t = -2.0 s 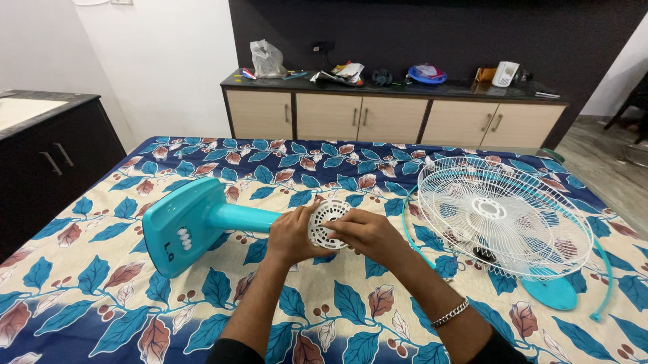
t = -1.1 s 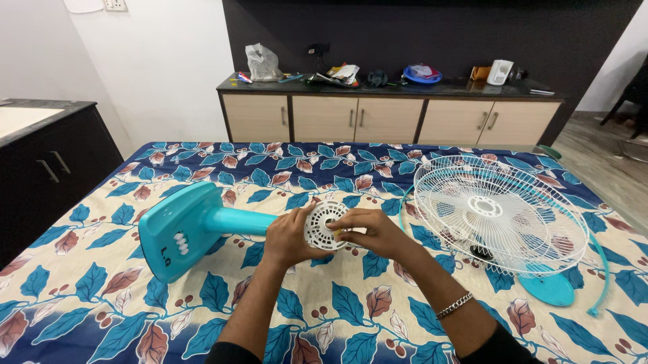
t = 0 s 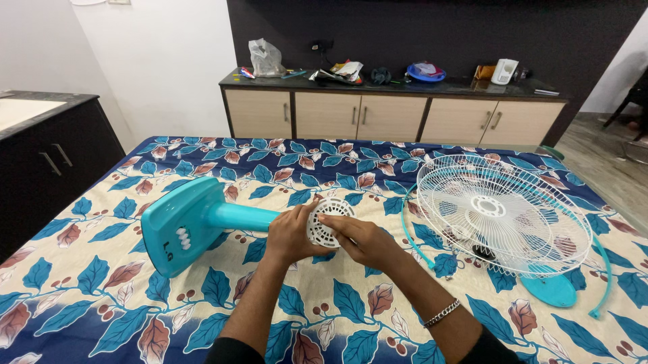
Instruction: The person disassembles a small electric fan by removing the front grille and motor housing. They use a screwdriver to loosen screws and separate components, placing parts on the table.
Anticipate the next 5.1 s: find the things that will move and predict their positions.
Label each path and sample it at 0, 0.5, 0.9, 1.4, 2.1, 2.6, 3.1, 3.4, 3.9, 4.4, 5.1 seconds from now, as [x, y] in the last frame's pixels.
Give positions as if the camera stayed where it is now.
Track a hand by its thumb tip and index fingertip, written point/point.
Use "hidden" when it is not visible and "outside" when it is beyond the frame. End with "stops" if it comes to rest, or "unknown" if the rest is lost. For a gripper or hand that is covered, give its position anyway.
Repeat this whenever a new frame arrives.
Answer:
right hand: [334, 236]/[321, 219] [335, 238]/[332, 215] [338, 239]/[329, 225] [337, 240]/[332, 221] [334, 240]/[329, 225] [343, 230]/[334, 215] [334, 238]/[329, 222] [333, 237]/[326, 221] [336, 237]/[330, 222] [331, 239]/[328, 224] [340, 225]/[332, 211]

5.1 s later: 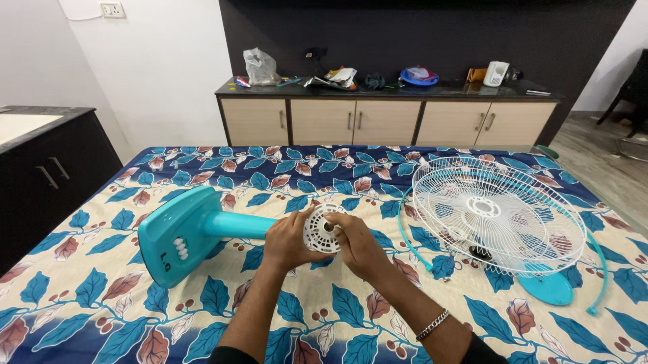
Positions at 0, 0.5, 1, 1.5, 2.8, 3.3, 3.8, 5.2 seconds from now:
right hand: [337, 231]/[329, 218] [326, 244]/[325, 229] [334, 247]/[327, 232] [334, 256]/[327, 236] [336, 244]/[329, 228] [330, 244]/[324, 221] [330, 243]/[329, 228] [333, 243]/[326, 227]

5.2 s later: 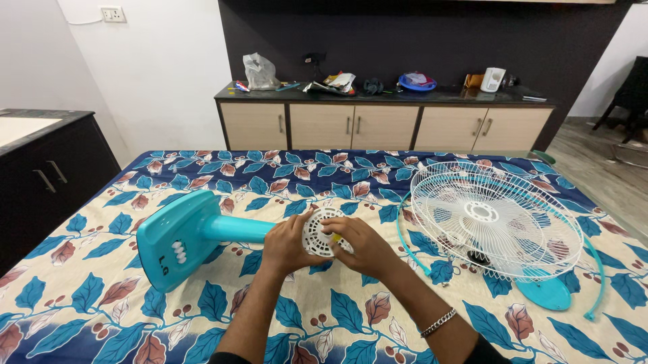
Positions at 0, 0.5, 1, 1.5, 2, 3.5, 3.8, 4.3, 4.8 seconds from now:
yellow-handled screwdriver: [336, 239] [339, 240] [340, 239] [343, 242] [370, 242] [334, 298] [336, 301] [347, 243] [343, 241]
right hand: [332, 246]/[326, 230] [337, 245]/[330, 232] [336, 245]/[336, 231] [344, 252]/[327, 239] [398, 224]/[391, 247] [330, 307]/[334, 302] [327, 306]/[336, 300] [332, 252]/[340, 242] [329, 249]/[335, 245]

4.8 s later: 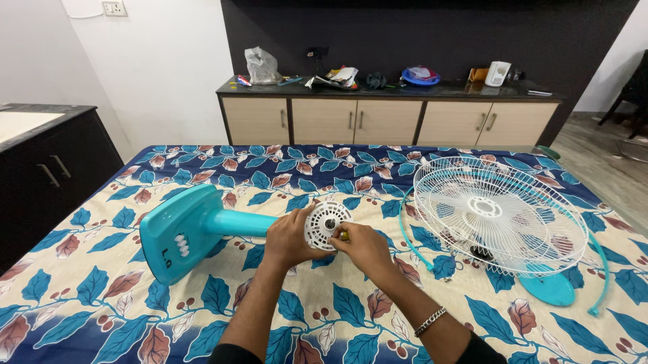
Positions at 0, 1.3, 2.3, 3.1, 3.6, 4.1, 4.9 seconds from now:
yellow-handled screwdriver: [344, 236] [460, 273] [499, 284] [387, 230] [343, 209] [343, 222] [346, 223]
left hand: [335, 253]/[314, 205] [335, 259]/[313, 208] [340, 263]/[321, 211] [345, 268]/[324, 212] [344, 263]/[324, 208] stops
right hand: [330, 243]/[337, 239] [447, 282]/[451, 274] [478, 310]/[455, 275] [535, 319]/[480, 260] [340, 202]/[342, 205] [337, 227]/[339, 219] [331, 230]/[341, 223]

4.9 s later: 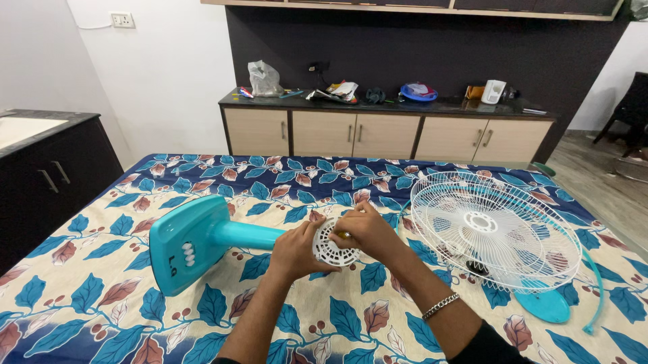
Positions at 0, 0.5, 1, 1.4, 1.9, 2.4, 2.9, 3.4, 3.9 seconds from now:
yellow-handled screwdriver: [344, 235] [345, 232] [343, 232] [342, 233] [332, 240] [329, 245] [329, 248] [330, 251] hidden
right hand: [329, 242]/[339, 235] [332, 239]/[340, 233] [331, 240]/[338, 231] [329, 240]/[338, 232] [329, 249]/[323, 232] [332, 252]/[323, 239] [320, 262]/[315, 250] [331, 263]/[329, 250] [327, 259]/[319, 249]

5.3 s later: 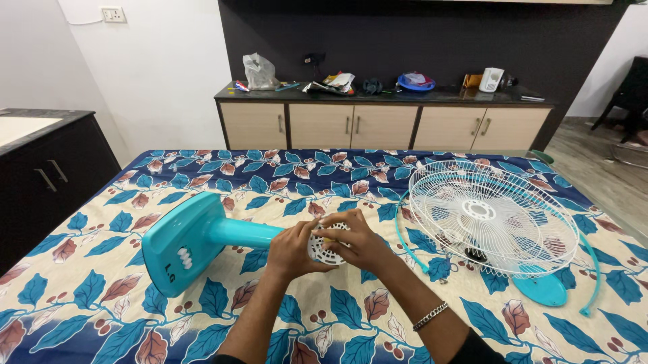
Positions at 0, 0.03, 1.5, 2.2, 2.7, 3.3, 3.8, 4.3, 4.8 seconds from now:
right hand: [325, 248]/[318, 233] [324, 249]/[317, 234] [321, 249]/[314, 235] [320, 258]/[313, 246] [326, 259]/[322, 245] [317, 251]/[310, 237] [327, 254]/[318, 241] [329, 249]/[317, 234] [324, 250]/[315, 234]

